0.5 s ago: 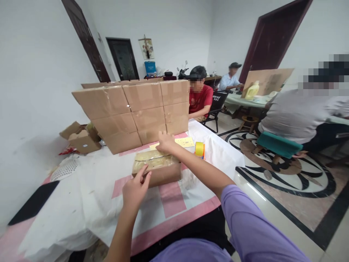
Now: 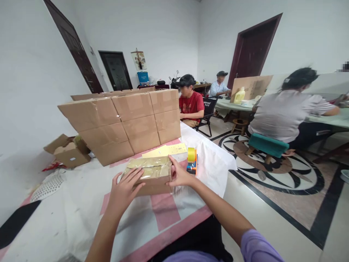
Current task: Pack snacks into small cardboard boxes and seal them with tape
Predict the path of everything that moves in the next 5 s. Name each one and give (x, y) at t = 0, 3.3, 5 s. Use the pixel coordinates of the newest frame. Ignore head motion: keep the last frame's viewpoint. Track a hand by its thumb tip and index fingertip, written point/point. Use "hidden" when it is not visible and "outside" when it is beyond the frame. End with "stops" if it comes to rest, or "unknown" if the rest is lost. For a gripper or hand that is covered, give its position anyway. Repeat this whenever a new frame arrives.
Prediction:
small taped cardboard box: (149, 175) (126, 177) hidden
left hand: (142, 181)/(144, 170) (97, 205)/(106, 194) unknown
right hand: (168, 187)/(168, 155) (150, 173)/(147, 149) unknown

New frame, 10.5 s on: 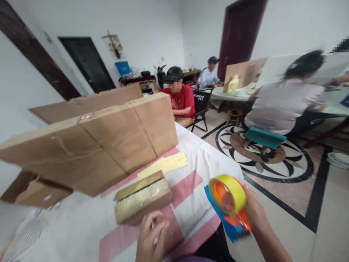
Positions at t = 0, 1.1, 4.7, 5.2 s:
orange and blue tape dispenser with yellow tape: (229, 205) (196, 175) stops
small taped cardboard box: (38, 191) (38, 191) (30, 189) (48, 205)
left hand: (161, 224)/(166, 224) (159, 216)/(161, 205) (44, 184)/(19, 188) unknown
right hand: (237, 184)/(226, 194) (155, 207)/(153, 210) unknown

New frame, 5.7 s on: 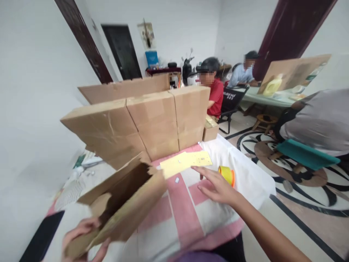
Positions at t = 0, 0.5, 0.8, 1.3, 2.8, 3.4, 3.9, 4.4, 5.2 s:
small taped cardboard box: (123, 204) (171, 200) (171, 202) (173, 199) (173, 192) (173, 192) (173, 192) (171, 197) (172, 196)
green and white drink carton: (81, 159) (81, 159) (81, 159) (81, 159) (73, 163) (88, 169) (163, 197) (167, 199) (171, 200)
left hand: (106, 235)/(88, 234) (147, 227)/(146, 218) (147, 226)/(149, 218) (149, 218)/(142, 205) (73, 154)/(72, 158) (58, 172)/(77, 157) (115, 210)/(122, 181) (153, 242)/(148, 209) (155, 229)/(139, 202)
right hand: (201, 187)/(192, 170) (202, 206)/(186, 204) (203, 207)/(187, 200) (204, 204)/(202, 191) unknown

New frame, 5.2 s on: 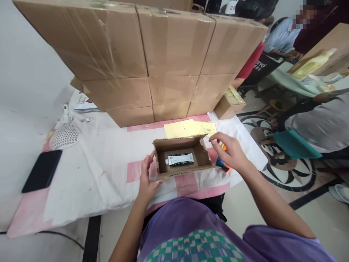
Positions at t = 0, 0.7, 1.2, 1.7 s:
orange and blue tape dispenser with yellow tape: (224, 159) (224, 159) (231, 157) (232, 161)
left hand: (163, 180)/(147, 156) (165, 161)/(161, 143) (177, 171)/(179, 155) (181, 167)/(178, 155)
right hand: (212, 142)/(206, 143) (209, 147)/(207, 135) (241, 149)/(244, 150) (239, 157)/(233, 158)

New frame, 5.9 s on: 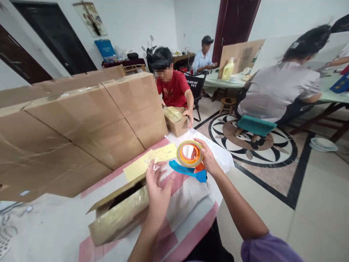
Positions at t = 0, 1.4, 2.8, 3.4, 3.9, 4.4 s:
small taped cardboard box: (120, 213) (120, 213) (129, 207) stops
left hand: (172, 173)/(155, 160) (144, 204)/(141, 195) (143, 205)/(140, 188) (144, 206)/(138, 191) (144, 209)/(139, 197) (145, 210)/(140, 199)
right hand: (201, 148)/(193, 141) (177, 159)/(178, 149) (159, 196)/(161, 198) (155, 197)/(159, 198) (149, 195)/(155, 193) (145, 198)/(153, 194)

